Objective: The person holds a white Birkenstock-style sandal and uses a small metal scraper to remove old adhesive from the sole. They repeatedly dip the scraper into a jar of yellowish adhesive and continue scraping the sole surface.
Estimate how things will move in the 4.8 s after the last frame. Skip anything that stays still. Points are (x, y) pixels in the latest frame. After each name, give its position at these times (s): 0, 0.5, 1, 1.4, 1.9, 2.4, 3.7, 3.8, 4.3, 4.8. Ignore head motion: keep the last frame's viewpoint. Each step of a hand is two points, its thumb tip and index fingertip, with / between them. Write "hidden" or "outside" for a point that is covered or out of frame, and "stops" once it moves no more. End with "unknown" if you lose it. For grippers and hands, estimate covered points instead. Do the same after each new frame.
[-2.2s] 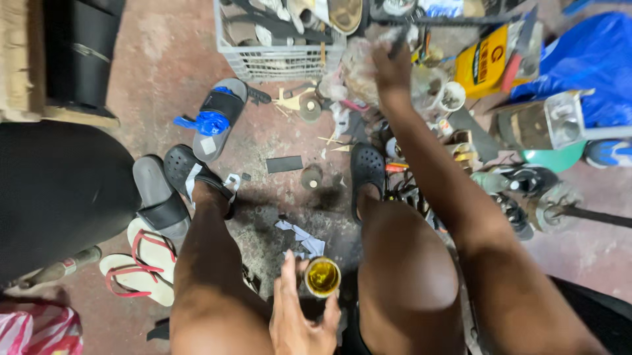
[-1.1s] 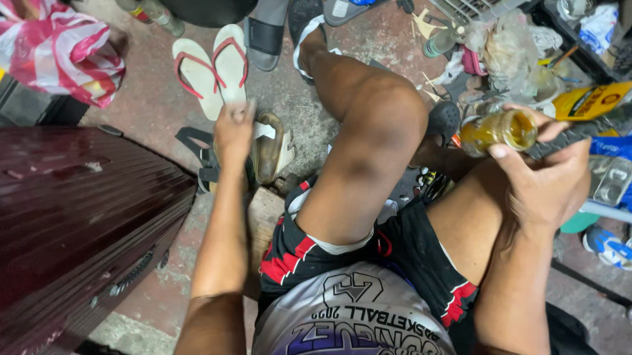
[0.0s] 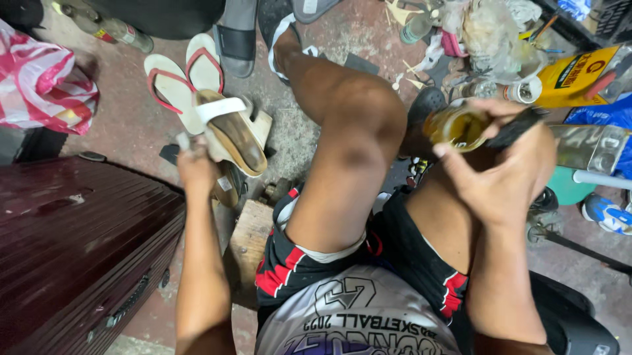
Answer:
small glass jar of yellow adhesive: (456, 128) (414, 141) (422, 164) stops
flat black scraper: (515, 129) (444, 135) (394, 142) (374, 170) (344, 190) (337, 210) (486, 160) (490, 160) (440, 145) (460, 161)
white Birkenstock-style sandal: (232, 133) (222, 136) (281, 153) (257, 171) (193, 205) (251, 203) (247, 193) (249, 194) (243, 178) (260, 184)
left hand: (202, 131)/(204, 132) (162, 159)/(179, 149) (233, 190)/(193, 137) (181, 160)/(179, 134) (127, 201)/(115, 175) (189, 207)/(186, 178) (188, 204)/(179, 184) (183, 214)/(175, 191) (169, 204)/(181, 201) (186, 207)/(189, 181)
right hand: (437, 147)/(484, 113) (396, 165)/(439, 116) (344, 169)/(361, 153) (331, 194)/(345, 181) (301, 225)/(316, 184) (310, 249)/(319, 205) (492, 172)/(498, 156) (499, 174)/(523, 156) (427, 147)/(440, 135) (478, 156)/(472, 152)

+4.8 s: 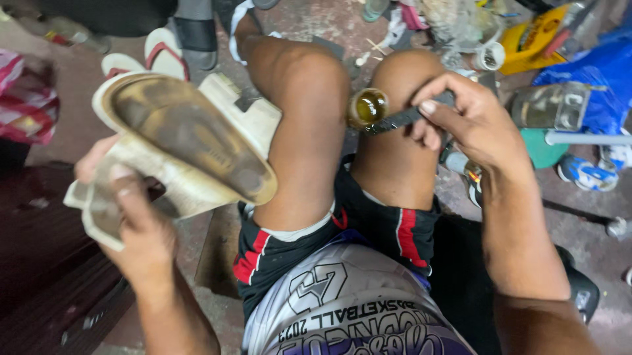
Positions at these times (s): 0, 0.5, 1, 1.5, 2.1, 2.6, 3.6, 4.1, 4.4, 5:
flat black scraper: (410, 114) (559, 58) (441, 145) (252, 164) (252, 182) (242, 169) (267, 199) (243, 172) (249, 176) (248, 171)
white Birkenstock-style sandal: (188, 138) (217, 128) (221, 139) (215, 158) (220, 150) (219, 149) (220, 163) (220, 163) (222, 162) (224, 160)
left hand: (118, 174)/(121, 150) (144, 138)/(150, 122) (158, 152)/(162, 130) (177, 177)/(164, 149) (167, 170)/(166, 146) (161, 167)/(161, 145) (181, 173)/(166, 145) (198, 178)/(166, 147) (200, 176)/(169, 144) (201, 174)/(171, 142)
right hand: (425, 107)/(420, 104) (588, 80)/(575, 86) (447, 144)/(479, 127) (270, 177)/(261, 159) (250, 196)/(246, 169) (239, 181)/(236, 158) (271, 208)/(254, 191) (261, 188)/(235, 173) (267, 189)/(238, 176) (272, 187)/(245, 176)

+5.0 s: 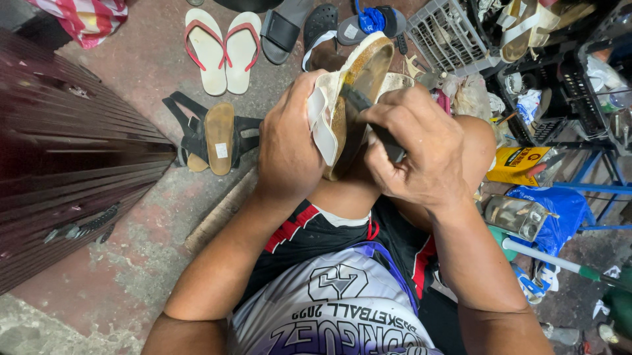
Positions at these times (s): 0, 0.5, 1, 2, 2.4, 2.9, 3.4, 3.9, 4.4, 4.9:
flat black scraper: (369, 116) (368, 126) (383, 109) (368, 176) (367, 160) (377, 147) (455, 135) (458, 150) (468, 165) (543, 188)
white Birkenstock-style sandal: (353, 103) (353, 103) (347, 104) (342, 105) (355, 104) (358, 105) (344, 105) (307, 106) (302, 103) (321, 102)
left hand: (327, 106)/(325, 73) (327, 105)/(325, 72) (317, 105)/(312, 74) (309, 87)/(304, 70) (326, 95)/(328, 80) (344, 98)/(334, 79) (315, 98)/(317, 85) (269, 108)/(273, 112) (262, 105)/(266, 106) (280, 101)/(282, 66)
right hand: (375, 137)/(371, 117) (366, 139)/(369, 121) (383, 109)/(385, 98) (366, 182)/(365, 163) (361, 161)/(361, 140) (372, 156)/(372, 132) (453, 141)/(462, 124) (449, 150)/(454, 143) (478, 160)/(475, 162) (581, 208)/(559, 189)

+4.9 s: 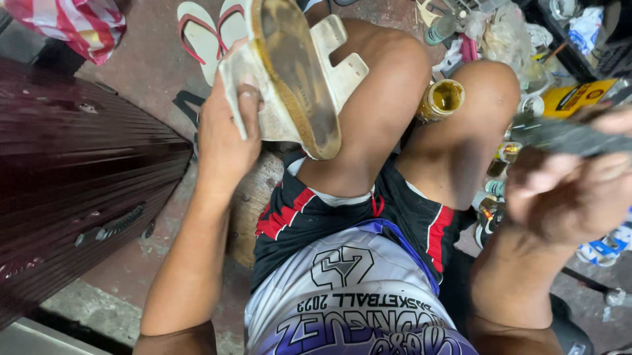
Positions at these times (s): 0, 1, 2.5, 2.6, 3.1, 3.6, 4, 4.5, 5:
flat black scraper: (573, 138) (323, 119) (327, 102) (326, 122) (357, 99) (332, 121) (335, 144) (521, 99) (478, 91)
white Birkenstock-style sandal: (293, 77) (297, 76) (316, 75) (316, 75) (310, 75) (308, 79) (307, 80) (282, 75) (293, 76)
left hand: (247, 84)/(244, 45) (276, 93)/(254, 46) (289, 85)/(273, 30) (295, 83)/(277, 32) (285, 81)/(268, 32) (282, 83)/(265, 35) (261, 93)/(256, 45) (232, 85)/(243, 84) (245, 88)/(235, 47)
right hand: (625, 159)/(595, 136) (320, 126)/(327, 104) (345, 126)/(338, 105) (344, 136)/(337, 119) (365, 81)/(370, 89) (329, 121)/(334, 114) (341, 142)/(343, 132) (520, 99)/(529, 96) (480, 81)/(477, 86)

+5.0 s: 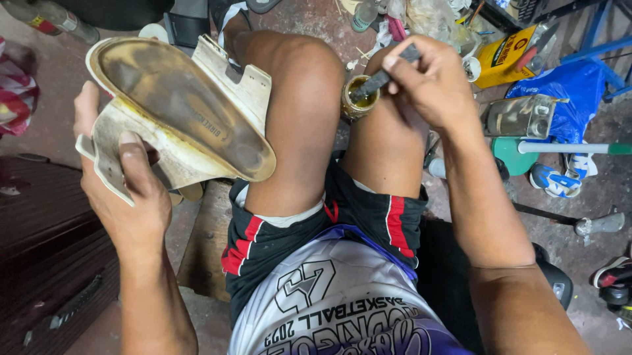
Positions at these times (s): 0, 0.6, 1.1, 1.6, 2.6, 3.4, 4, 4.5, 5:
flat black scraper: (387, 72) (345, 106) (296, 145) (246, 140) (293, 140) (257, 129) (246, 136) (231, 142) (330, 132)
white Birkenstock-style sandal: (182, 109) (194, 109) (207, 109) (219, 101) (223, 101) (222, 99) (225, 101) (225, 105) (220, 110)
left hand: (126, 138)/(103, 97) (141, 132)/(123, 119) (167, 111)/(143, 102) (188, 115)/(167, 99) (196, 114)/(180, 92) (199, 105)/(181, 85) (197, 112)/(182, 102) (191, 118)/(189, 109) (171, 139)/(172, 123)
right hand: (385, 63)/(385, 68) (557, 59)/(546, 70) (309, 142)/(316, 135) (241, 147)/(248, 130) (299, 148)/(293, 133) (272, 144)/(254, 122) (266, 149)/(247, 127) (265, 163)/(245, 146) (341, 146)/(332, 122)

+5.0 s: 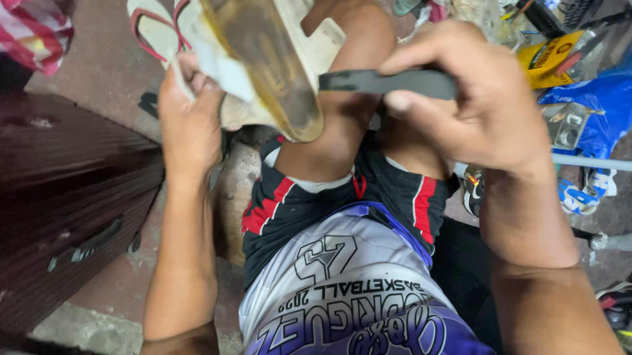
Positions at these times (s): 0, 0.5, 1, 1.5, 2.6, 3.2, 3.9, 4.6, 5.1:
flat black scraper: (387, 84) (410, 64) (448, 77) (587, 59) (307, 88) (302, 99) (374, 80) (330, 101) (330, 92)
white Birkenstock-style sandal: (265, 59) (241, 55) (245, 52) (274, 58) (291, 62) (289, 62) (295, 61) stops
left hand: (213, 81)/(216, 65) (206, 85)/(206, 75) (205, 82)/(212, 73) (229, 62)/(219, 46) (248, 46)/(240, 42) (248, 47)/(244, 47) (246, 42)/(241, 43) (259, 37)/(253, 45) (259, 41)/(252, 41)
right hand: (395, 100)/(392, 73) (413, 80)/(413, 61) (459, 71)/(451, 65) (531, 53)/(537, 28) (306, 101)/(305, 86) (300, 107)/(298, 93) (379, 90)/(379, 70) (335, 110)/(328, 94) (339, 97)/(334, 79)

